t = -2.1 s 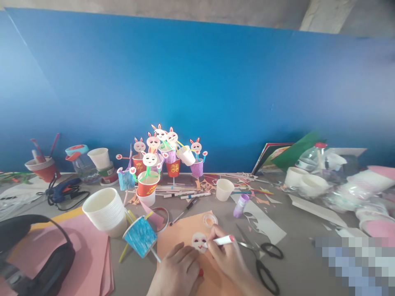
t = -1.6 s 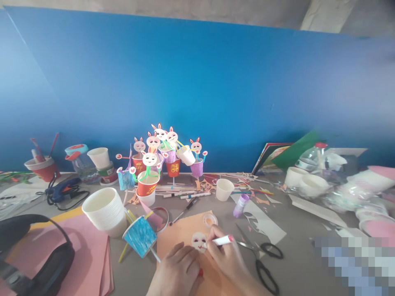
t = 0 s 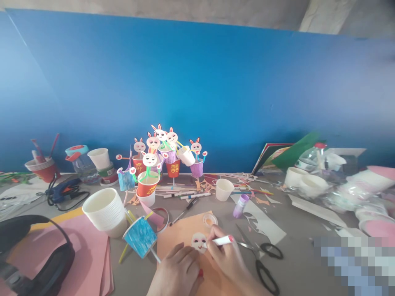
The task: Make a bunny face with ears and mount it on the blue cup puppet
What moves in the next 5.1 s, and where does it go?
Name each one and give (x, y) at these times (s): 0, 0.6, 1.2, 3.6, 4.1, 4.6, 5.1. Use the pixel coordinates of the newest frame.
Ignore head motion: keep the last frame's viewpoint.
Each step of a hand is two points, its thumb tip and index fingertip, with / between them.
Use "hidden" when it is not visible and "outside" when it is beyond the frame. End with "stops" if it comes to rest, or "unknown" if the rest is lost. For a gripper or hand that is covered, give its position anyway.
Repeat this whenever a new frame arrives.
left hand: (202, 268)/(201, 269) (201, 268)/(201, 268) (197, 267)/(197, 270) (186, 271)/(180, 272) (196, 270)/(197, 269) (197, 269)/(197, 273) (195, 269)/(200, 271)
right hand: (210, 240)/(213, 247) (210, 239)/(213, 247) (214, 228)/(217, 235) unknown

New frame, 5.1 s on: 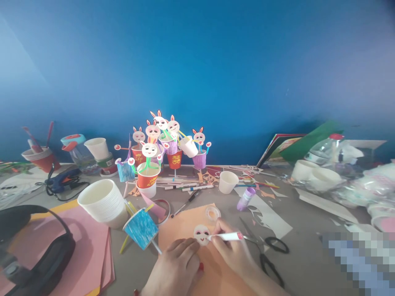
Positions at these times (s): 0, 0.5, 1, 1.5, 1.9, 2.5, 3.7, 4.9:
white marker with red end: (227, 236) (228, 236) (228, 236) (220, 239) (219, 239) (219, 238) (226, 233) (228, 233)

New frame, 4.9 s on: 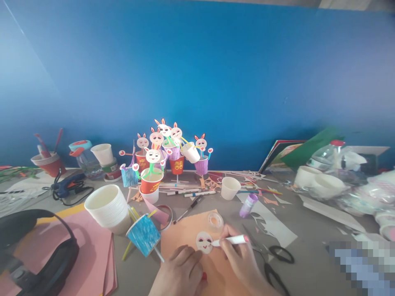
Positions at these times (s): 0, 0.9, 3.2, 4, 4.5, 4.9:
white marker with red end: (231, 240) (237, 238) (204, 201) stops
red marker cap: (204, 276) (203, 278) hidden (192, 203) stops
left hand: (203, 270)/(201, 272) (204, 269)/(200, 273) (202, 200)/(200, 193) (201, 256)/(199, 238) (199, 259)/(199, 240) (195, 263)/(204, 243)
right hand: (221, 240)/(225, 248) (225, 234)/(227, 240) (208, 271)/(222, 282) (219, 231)/(224, 244) (218, 232)/(222, 243) (216, 235)/(217, 244)

